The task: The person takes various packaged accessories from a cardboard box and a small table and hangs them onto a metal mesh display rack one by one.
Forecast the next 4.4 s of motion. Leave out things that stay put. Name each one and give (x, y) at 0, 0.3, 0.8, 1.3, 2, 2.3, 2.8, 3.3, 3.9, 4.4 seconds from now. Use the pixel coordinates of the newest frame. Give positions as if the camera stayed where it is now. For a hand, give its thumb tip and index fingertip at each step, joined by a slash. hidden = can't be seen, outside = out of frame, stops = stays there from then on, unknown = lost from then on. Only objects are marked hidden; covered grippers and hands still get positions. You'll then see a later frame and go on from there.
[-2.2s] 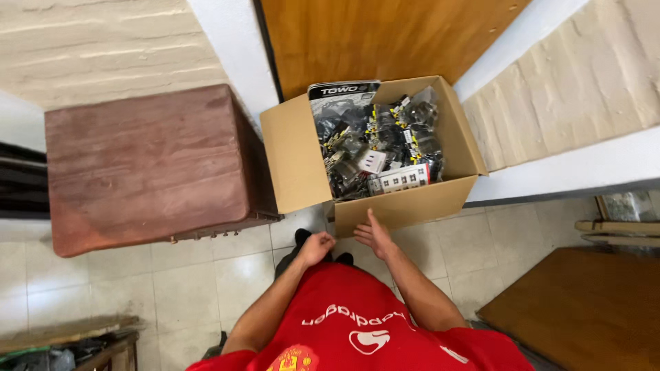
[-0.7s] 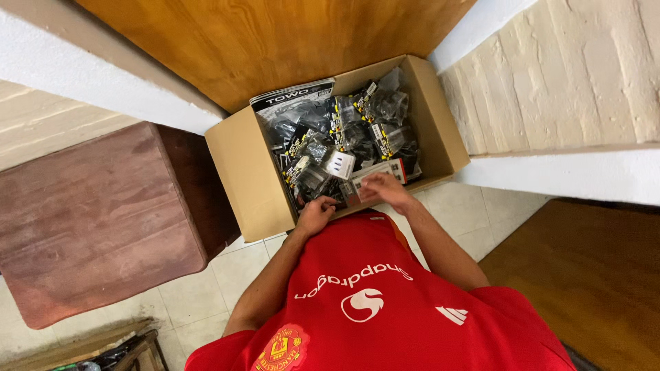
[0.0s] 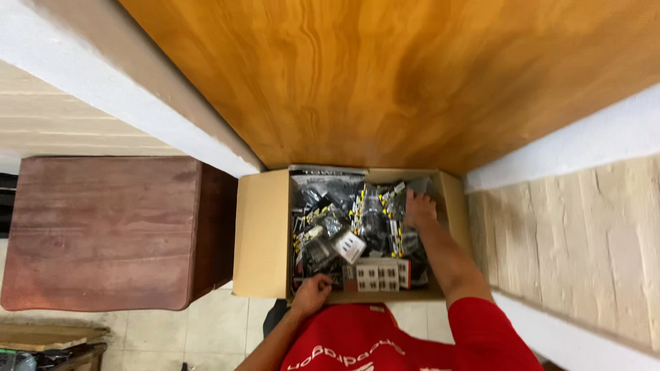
Nitro bag of black rolls: hidden hidden (336, 252) (209, 242) (115, 221) (99, 213) (90, 212) stops
Nitro bag of black parts: (410, 206) (408, 207) (344, 256) (217, 245) (114, 219) (130, 208) stops
left hand: (330, 286)/(331, 282) (328, 286)/(330, 283) (336, 277)/(331, 261) (185, 264)/(189, 266) (74, 234)/(91, 232) (44, 230)/(57, 226) (88, 265)/(84, 259) (201, 336)/(190, 342) (278, 367)/(270, 365) (294, 322)/(296, 317)
right hand: (402, 222)/(411, 197) (404, 225)/(410, 198) (328, 278)/(351, 249) (180, 280)/(208, 243) (62, 247)/(103, 223) (86, 239)/(116, 214) (122, 258)/(134, 248) (233, 332)/(237, 348) (312, 357)/(317, 349) (325, 295)/(334, 306)

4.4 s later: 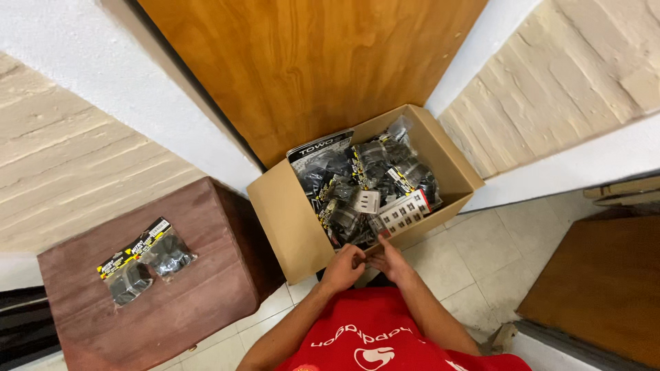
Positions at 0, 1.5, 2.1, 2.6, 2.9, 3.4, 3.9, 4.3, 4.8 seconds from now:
Nitro bag of black rolls: hidden (370, 146) (366, 155) (374, 175) (365, 210) (284, 287) (221, 318) (185, 304) (145, 299)
Nitro bag of small dark parts: hidden hidden (384, 148) (389, 147) (389, 143) (341, 202) (253, 241) (221, 256) (198, 261)
left hand: (363, 263)/(362, 259) (382, 155)/(374, 132) (384, 165)/(370, 144) (391, 184)/(363, 172) (383, 216)/(352, 203) (301, 305)/(266, 287) (230, 331)/(194, 323) (194, 324)/(163, 299) (140, 321)/(143, 280)
right hand: (375, 231)/(384, 246) (402, 157)/(386, 144) (401, 156)/(382, 141) (396, 162)/(388, 142) (393, 164)/(392, 151) (343, 226)/(346, 213) (249, 270)/(242, 251) (226, 277)/(212, 269) (189, 293)/(178, 279)

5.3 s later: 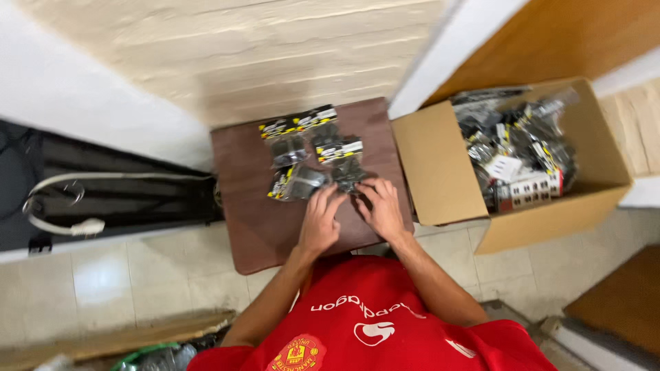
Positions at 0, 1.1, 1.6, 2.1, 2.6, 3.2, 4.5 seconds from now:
Nitro bag of black rolls: hidden hidden hidden hidden hidden (511, 121) (392, 236)
Nitro bag of black rolls: hidden (553, 156) (553, 156) (553, 156) (553, 156) (590, 139) (430, 210)
left hand: (333, 221)/(346, 195) (509, 250)/(511, 241) (523, 235)/(518, 222) (552, 130)/(544, 121) (520, 127)/(509, 122) (522, 117)/(512, 119) (392, 250)/(391, 246)
right hand: (359, 203)/(356, 189) (488, 293)/(482, 289) (555, 241)/(545, 227) (560, 160)/(551, 142) (549, 173)/(538, 142) (592, 152)/(589, 128) (435, 238)/(433, 204)

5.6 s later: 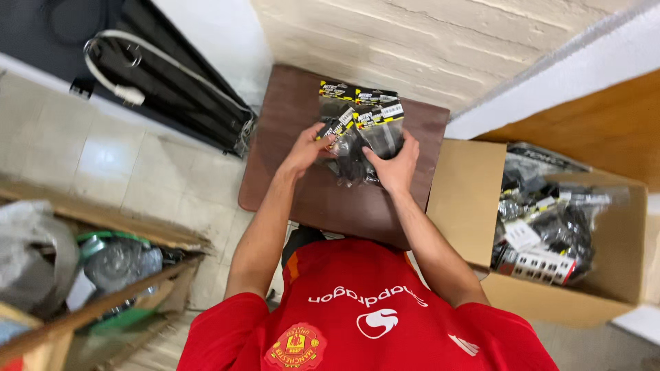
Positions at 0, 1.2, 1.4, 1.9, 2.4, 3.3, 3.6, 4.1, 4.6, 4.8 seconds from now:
Nitro bag of dark brownish parts: hidden hidden hidden hidden hidden (502, 195) (491, 196) (523, 210) (532, 231) (501, 225)
Nitro bag of black rolls: hidden hidden hidden hidden hidden (491, 221) (488, 226) (531, 236) (558, 227) (528, 222)
left hand: (335, 137)/(336, 133) (383, 248)/(381, 253) (413, 288)/(413, 289) (481, 332)/(465, 331) (485, 282)/(493, 282) (518, 194)/(516, 178) (509, 196)/(501, 182) (531, 204)/(523, 199) (531, 231)/(529, 234) (500, 234)/(500, 238)
right hand: (364, 153)/(400, 132) (410, 284)/(408, 288) (420, 313)/(414, 325) (453, 330)/(445, 333) (473, 275)/(468, 279) (494, 226)/(515, 214) (493, 235)/(509, 218) (556, 256)/(556, 242) (604, 247)/(592, 223) (560, 248)/(553, 220)

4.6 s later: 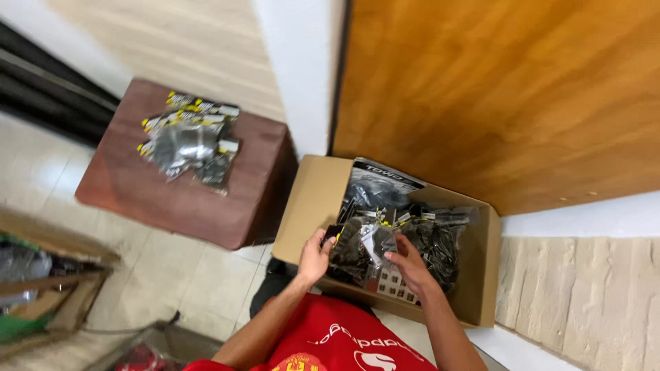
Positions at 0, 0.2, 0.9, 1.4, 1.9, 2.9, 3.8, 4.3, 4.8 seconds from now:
Nitro bag of dark brownish parts: (345, 240) (307, 231) (159, 227) (166, 188) (162, 200) stops
Nitro bag of black rolls: (379, 239) (354, 234) (199, 235) (185, 194) (178, 191) (177, 185) stops
left hand: (333, 238)/(333, 241) (295, 237)/(296, 241) (144, 226)/(145, 226) (147, 191)/(147, 186) (140, 196)/(143, 195) (36, 272)/(40, 274) unknown
right hand: (380, 251)/(391, 232) (346, 252)/(358, 228) (178, 259)/(201, 232) (159, 218)/(181, 191) (155, 203)/(164, 181) (142, 222)/(145, 234) (206, 216)/(208, 222) (215, 212)/(219, 218) (218, 214)/(222, 219)

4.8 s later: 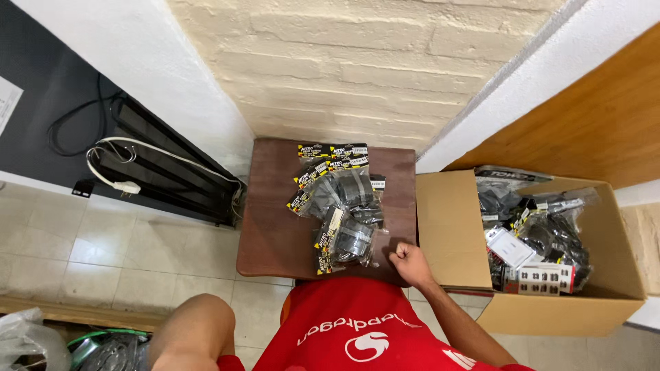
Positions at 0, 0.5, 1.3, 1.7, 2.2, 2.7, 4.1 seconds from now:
Nitro bag of black rolls: (348, 236) (348, 236) (348, 236) (348, 236) (348, 236) (340, 234) (388, 282)
left hand: (257, 366)/(253, 354) (311, 262)/(316, 257) (293, 255)/(296, 259) (295, 252)/(296, 260) (295, 252)/(296, 260) (295, 252)/(296, 260) (366, 307)/(388, 277)
right hand: (393, 255)/(406, 260) (393, 258)/(405, 263) (390, 255)/(397, 261) (390, 255)/(397, 260) (383, 229)/(390, 229) (346, 261)/(348, 220) (364, 314)/(389, 311)

